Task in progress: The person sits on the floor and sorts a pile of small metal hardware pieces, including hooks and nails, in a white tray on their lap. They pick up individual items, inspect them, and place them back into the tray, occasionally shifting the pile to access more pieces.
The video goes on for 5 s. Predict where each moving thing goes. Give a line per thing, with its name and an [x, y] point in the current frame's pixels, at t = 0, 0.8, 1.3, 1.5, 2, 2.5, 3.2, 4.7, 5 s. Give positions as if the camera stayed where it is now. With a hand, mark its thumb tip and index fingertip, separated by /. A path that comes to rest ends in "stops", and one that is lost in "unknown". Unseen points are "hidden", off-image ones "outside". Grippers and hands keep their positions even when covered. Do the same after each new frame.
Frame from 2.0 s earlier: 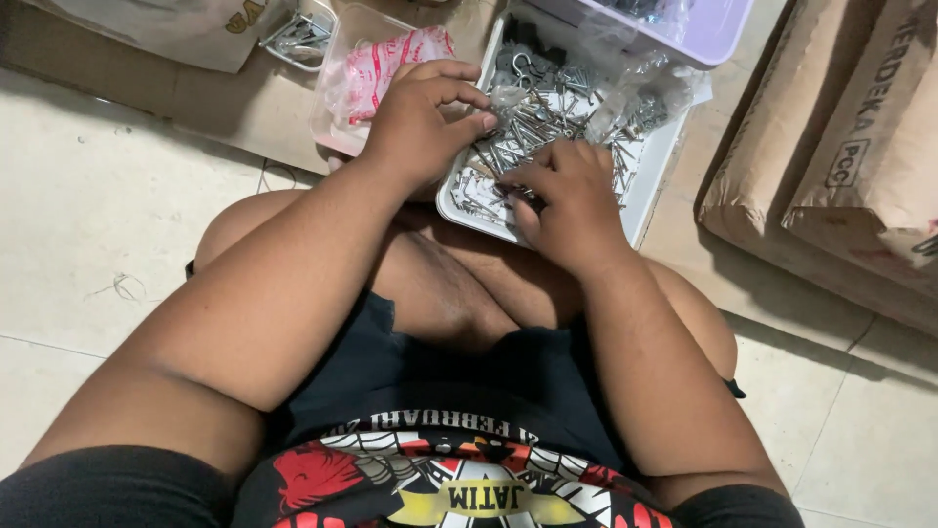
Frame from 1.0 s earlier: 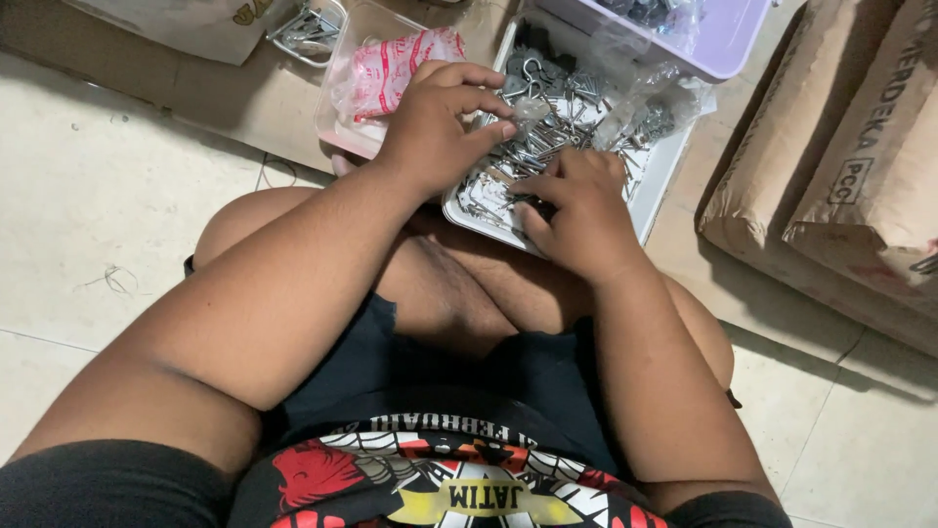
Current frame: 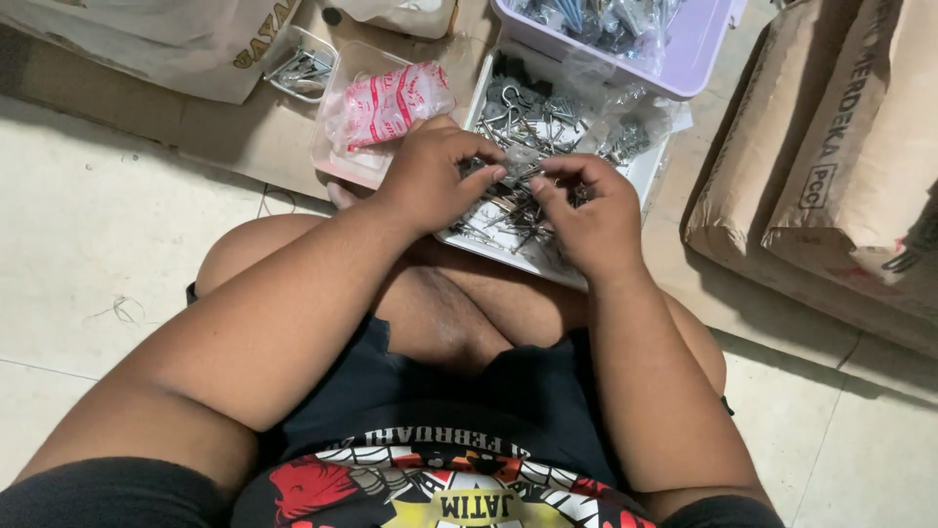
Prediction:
small clear plastic bag of hardware: [517, 166] [523, 174] [522, 174] [519, 179] [519, 180] [511, 183] [509, 186] [490, 126] [494, 129]
left hand: [494, 175]/[495, 160] [506, 188]/[509, 169] [505, 188]/[508, 169] [502, 190]/[506, 169] [501, 191]/[495, 174] [499, 195]/[497, 172] [497, 192]/[500, 170] [475, 149]/[470, 132] [477, 152]/[476, 138]
right hand: [536, 188]/[543, 171] [545, 168]/[553, 156] [536, 173]/[541, 166] [531, 174]/[538, 165] [535, 177]/[536, 168] [520, 185]/[526, 177] [523, 191]/[518, 176] [520, 235]/[503, 203] [510, 244]/[490, 217]

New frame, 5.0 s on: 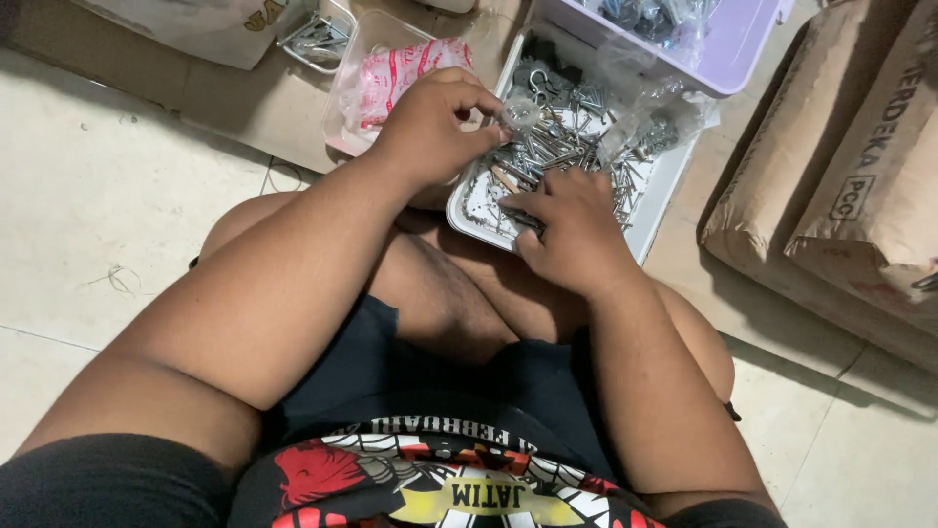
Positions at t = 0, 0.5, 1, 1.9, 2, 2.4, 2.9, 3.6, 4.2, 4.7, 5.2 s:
small clear plastic bag of hardware: [519, 116] [525, 128] [528, 152] [529, 153] [528, 153] [528, 153] [527, 158] [515, 147] [520, 185] [518, 167] [541, 162]
long crumpled clear plastic bag: hidden hidden hidden [573, 232] [579, 228] [595, 214] [610, 194] [638, 123] stops
left hand: [499, 138]/[499, 124] [499, 148]/[502, 130] [503, 169]/[504, 159] [505, 168]/[503, 155] [504, 169]/[505, 156] [503, 168]/[504, 159] [505, 172]/[503, 162] [489, 153]/[489, 150] [509, 192]/[501, 177] [503, 175]/[502, 159] [519, 177]/[523, 157]
right hand: [527, 235]/[508, 206] [558, 211]/[544, 178] [569, 226]/[585, 213] [597, 252]/[593, 252] [592, 245]/[591, 245] [617, 224]/[612, 224] [634, 187]/[635, 180] [590, 149]/[585, 145] [611, 226]/[601, 191] [600, 232]/[598, 223] [573, 220]/[582, 229]

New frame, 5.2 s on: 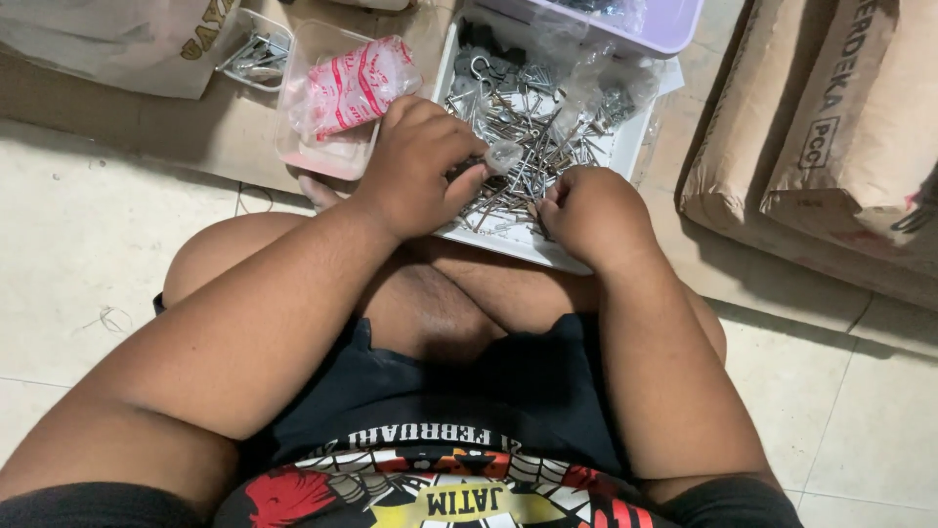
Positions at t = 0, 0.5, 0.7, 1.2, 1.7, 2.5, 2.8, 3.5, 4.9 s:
small clear plastic bag of hardware: [501, 157] [502, 157] [503, 161] [506, 165] [505, 166] [502, 154] [501, 152] [506, 161] [506, 179]
right hand: [548, 210]/[560, 219] [574, 199]/[577, 206] [583, 190]/[583, 195] [555, 164]/[560, 161] [522, 170]/[522, 169] [515, 241]/[515, 230] [521, 231]/[521, 225] [525, 162]/[528, 151] [528, 166]/[540, 151]

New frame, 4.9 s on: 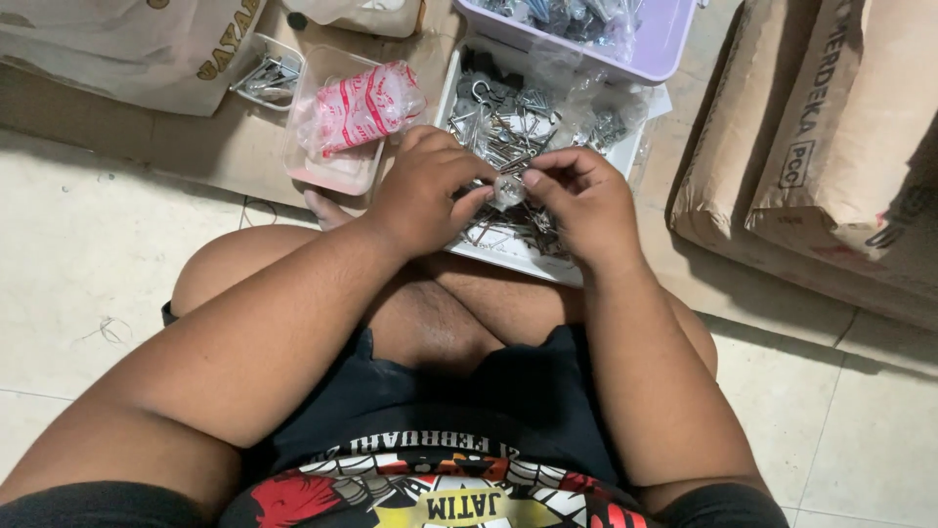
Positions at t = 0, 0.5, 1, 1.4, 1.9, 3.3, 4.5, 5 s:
small clear plastic bag of hardware: [507, 191] [487, 161] [488, 158] [490, 160] [489, 159] [490, 161] [492, 164] [500, 176]
left hand: [494, 188]/[494, 175] [470, 163]/[468, 151] [471, 163]/[466, 152] [467, 168]/[465, 155] [467, 168]/[465, 156] [469, 168]/[465, 158] [468, 172]/[467, 160] [480, 183]/[476, 173]
right hand: [529, 179]/[540, 165] [600, 225]/[596, 202] [541, 283]/[550, 235] [524, 283]/[566, 211] [607, 250]/[604, 214] [604, 280]/[586, 237] [551, 245]/[543, 231] [565, 200]/[562, 189]

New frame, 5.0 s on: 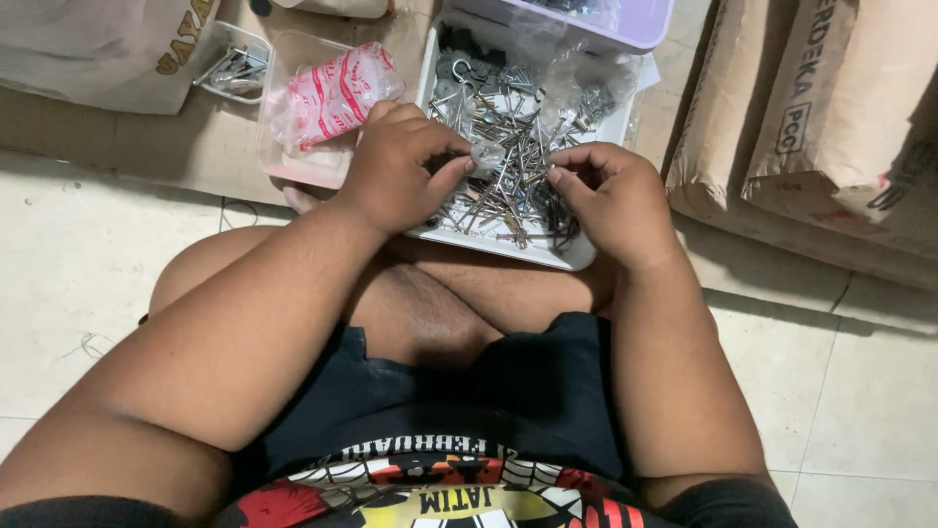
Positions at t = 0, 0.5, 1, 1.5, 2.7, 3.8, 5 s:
left hand: [466, 164]/[462, 154] [472, 169]/[471, 160] [472, 168]/[471, 158] [464, 156]/[465, 146] [452, 148]/[450, 141] [455, 159]/[452, 151] [457, 159]/[454, 153]
right hand: [557, 178]/[553, 166] [532, 171]/[517, 153] [512, 175]/[508, 158] [513, 179]/[497, 147] [576, 229]/[560, 206] [543, 237]/[521, 205] [501, 227]/[499, 227]

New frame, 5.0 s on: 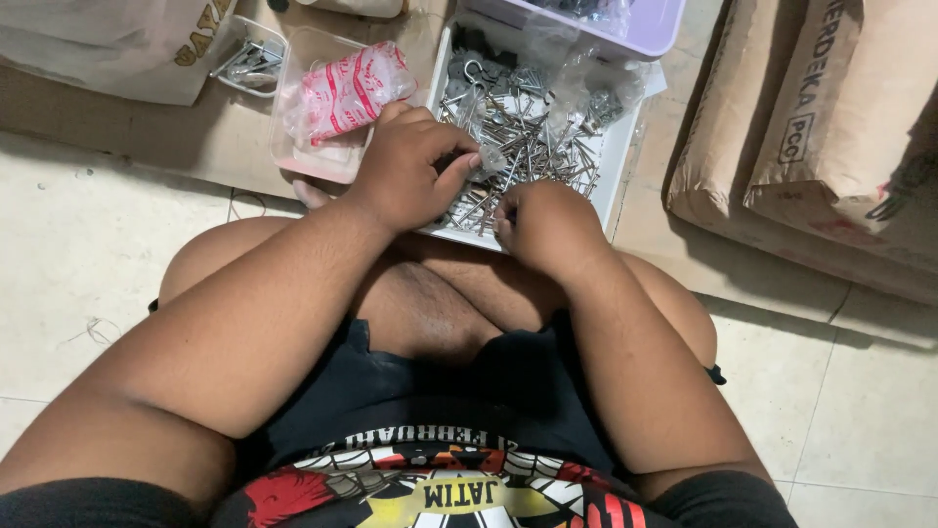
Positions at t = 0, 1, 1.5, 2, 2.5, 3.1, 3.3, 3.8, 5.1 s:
small clear plastic bag of hardware: [488, 160] [500, 167] [498, 168] [495, 161] [493, 147] [447, 127] [444, 126] [437, 124] [437, 124]
left hand: [472, 159]/[469, 152] [482, 165]/[483, 157] [481, 164]/[486, 157] [478, 157]/[480, 147] [476, 146]/[476, 137] [430, 139]/[411, 122] [509, 207]/[521, 156] [520, 236]/[505, 171] [550, 168]/[557, 163]
right hand: [511, 228]/[509, 228] [515, 166]/[521, 155] [515, 165]/[519, 153] [513, 166]/[507, 151] [514, 171]/[520, 123] [621, 130]/[625, 114] [594, 158]/[596, 135] [603, 156]/[598, 132] [609, 152]/[611, 148]

